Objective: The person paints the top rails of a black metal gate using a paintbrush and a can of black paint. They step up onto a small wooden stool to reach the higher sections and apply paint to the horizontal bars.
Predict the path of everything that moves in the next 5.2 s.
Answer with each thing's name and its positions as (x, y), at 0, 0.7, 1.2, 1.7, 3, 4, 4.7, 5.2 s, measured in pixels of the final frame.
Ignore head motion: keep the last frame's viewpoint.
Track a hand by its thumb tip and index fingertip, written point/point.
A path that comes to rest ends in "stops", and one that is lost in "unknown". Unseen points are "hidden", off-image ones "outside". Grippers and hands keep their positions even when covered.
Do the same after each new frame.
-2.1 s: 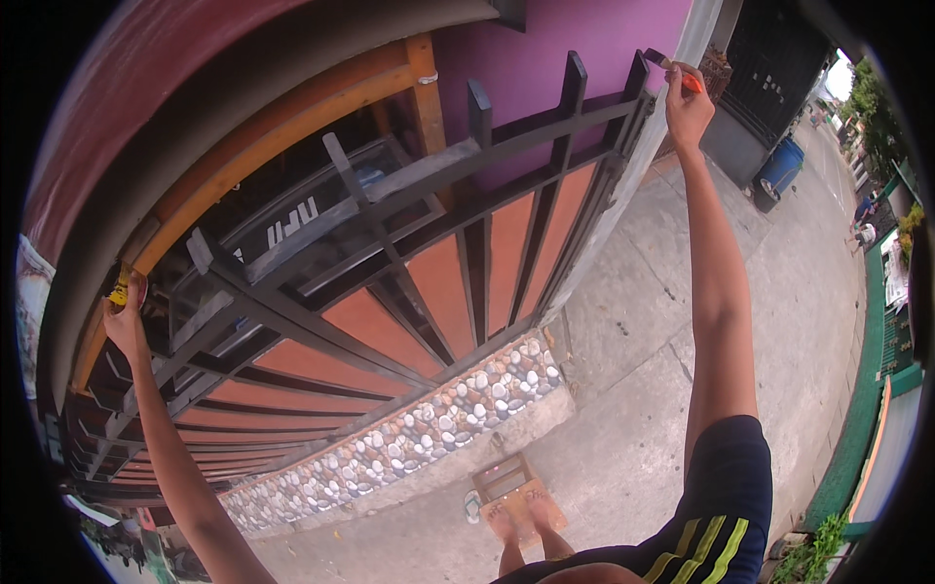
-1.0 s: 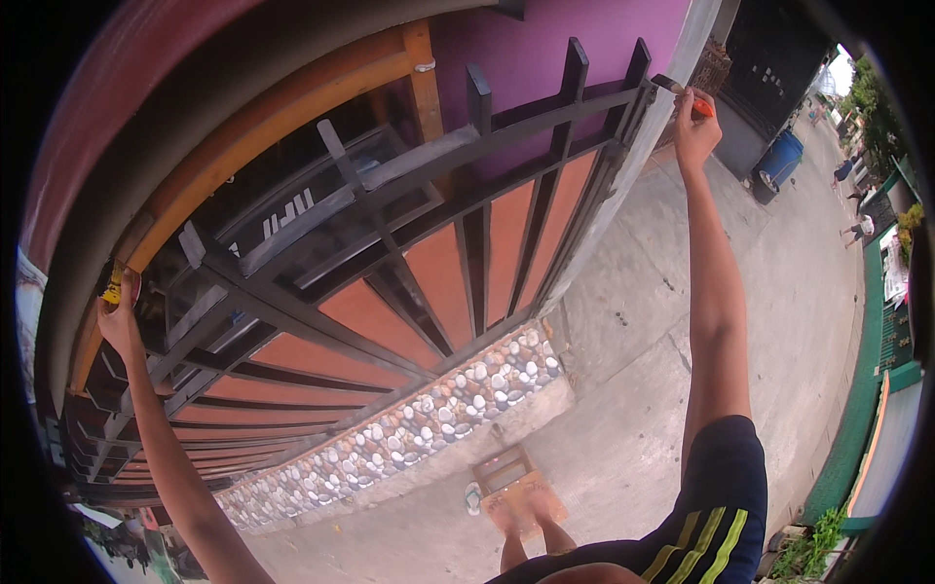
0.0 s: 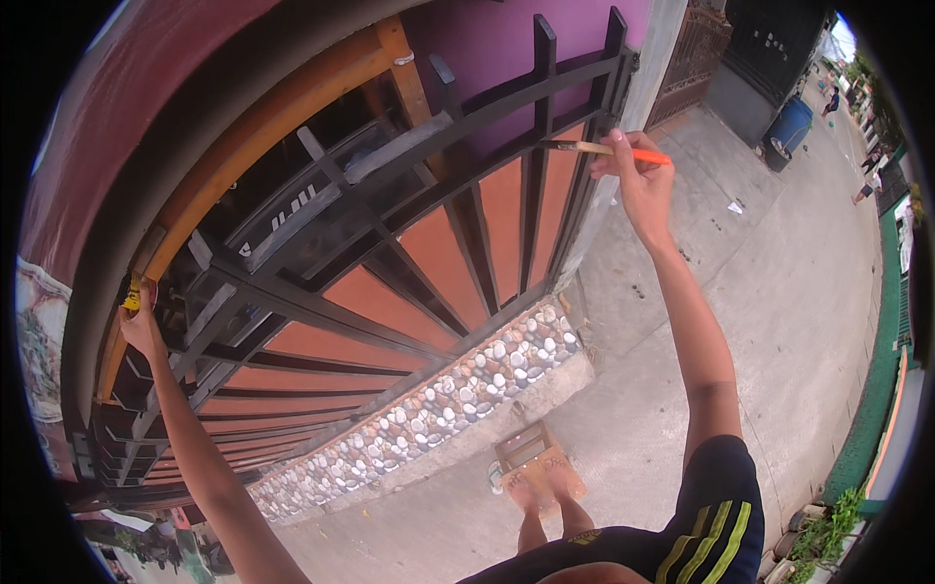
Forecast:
paintbrush with orange handle: (605, 150) (507, 77) (494, 91) (509, 68) (567, 51) (523, 169) (457, 73) (456, 104)
right hand: (614, 132)/(605, 144) (500, 64)/(507, 77) (493, 72)/(504, 83) (504, 59)/(516, 69) (563, 36)/(572, 47) (521, 122)/(522, 146) (448, 87)/(442, 76) (490, 136)/(454, 132)

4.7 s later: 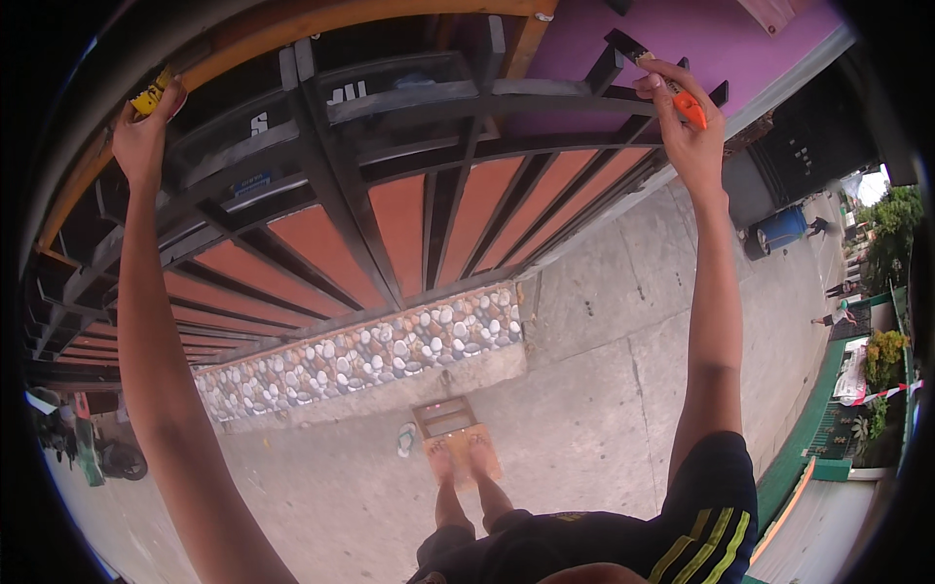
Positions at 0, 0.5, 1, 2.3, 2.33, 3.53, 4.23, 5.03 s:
paintbrush with orange handle: (657, 74) (595, 83) (571, 65) (604, 297) (600, 295) (547, 54) (541, 45) (580, 63)
right hand: (646, 79)/(643, 67) (605, 123)/(583, 103) (572, 106)/(560, 87) (585, 307)/(587, 287) (587, 301)/(587, 282) (559, 19)/(543, 41) (551, 20)/(533, 41) (590, 32)/(577, 57)

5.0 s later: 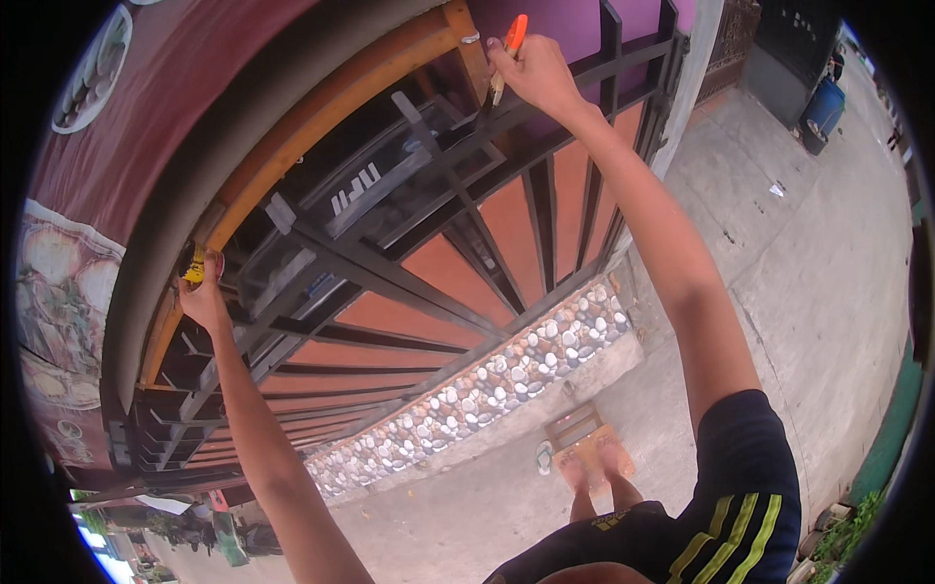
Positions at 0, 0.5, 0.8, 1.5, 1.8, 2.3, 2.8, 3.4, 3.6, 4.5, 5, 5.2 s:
paintbrush with orange handle: (500, 76) (505, 57) (466, 69) (492, 45) (486, 54) (464, 67) (494, 49) (523, 50) (525, 50) (488, 43) (488, 30) (488, 24)
right hand: (486, 44)/(495, 71) (477, 38)/(515, 58) (460, 79)/(486, 72) (472, 48)/(505, 52) (453, 50)/(489, 57) (431, 63)/(462, 67) (464, 47)/(504, 50) (485, 53)/(526, 53) (490, 49)/(529, 53) (459, 35)/(493, 32) (456, 23)/(475, 9) (442, 7)/(482, 2)

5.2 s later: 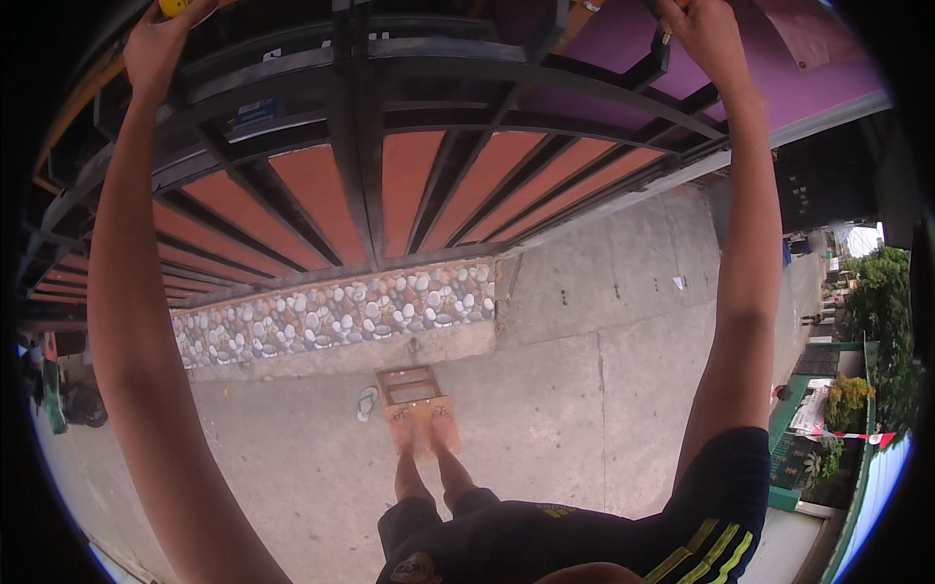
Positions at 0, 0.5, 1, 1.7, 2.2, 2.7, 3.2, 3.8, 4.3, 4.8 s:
paintbrush with orange handle: (668, 26) (674, 23) (647, 32) (591, 24) (619, 37) (588, 12) (583, 12) (610, 14) (617, 11) outside
small yellow paint can: (175, 6) (177, 3) (175, 4) (174, 11) (165, 18) (149, 20) (149, 19) (158, 12) (152, 15) (149, 17)
left hand: outside outside/(170, 2) outside/(171, 3) outside/(176, 8) outside/(165, 18) outside/(160, 9) outside/(163, 7) outside/(167, 4) outside/(165, 6) outside/(162, 10)
right hand: outside/(679, 13) outside/(683, 15) (634, 3)/(649, 29) outside/(583, 26) (624, 10)/(604, 37) outside/(582, 30) outside/(579, 17) outside/(601, 7) outside outside

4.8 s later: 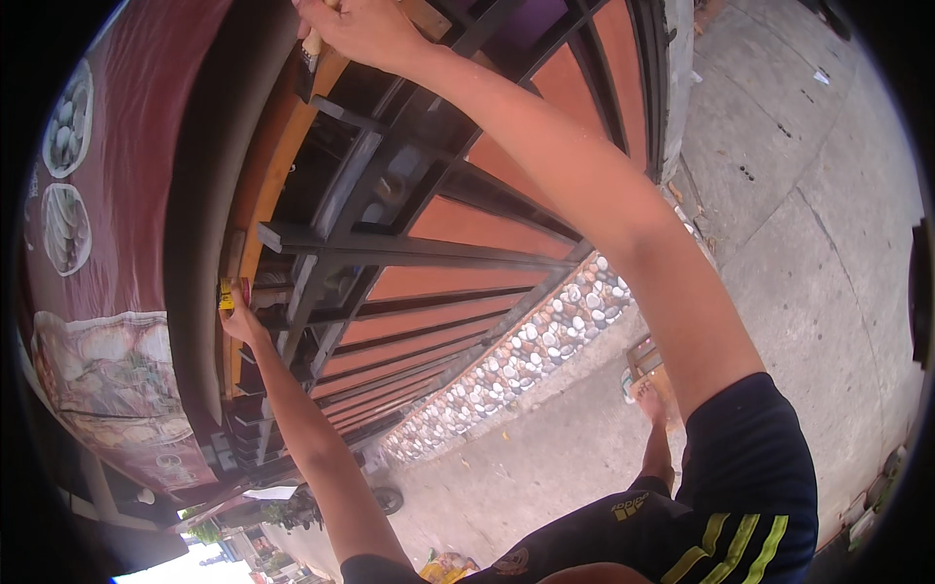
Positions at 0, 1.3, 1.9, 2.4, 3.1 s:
paintbrush with orange handle: (314, 41) (384, 44) (375, 55) (395, 127) (357, 114)
right hand: (299, 0)/(318, 33) (361, 29)/(390, 57) (366, 46)/(388, 57) (398, 134)/(371, 132) (358, 128)/(343, 122)

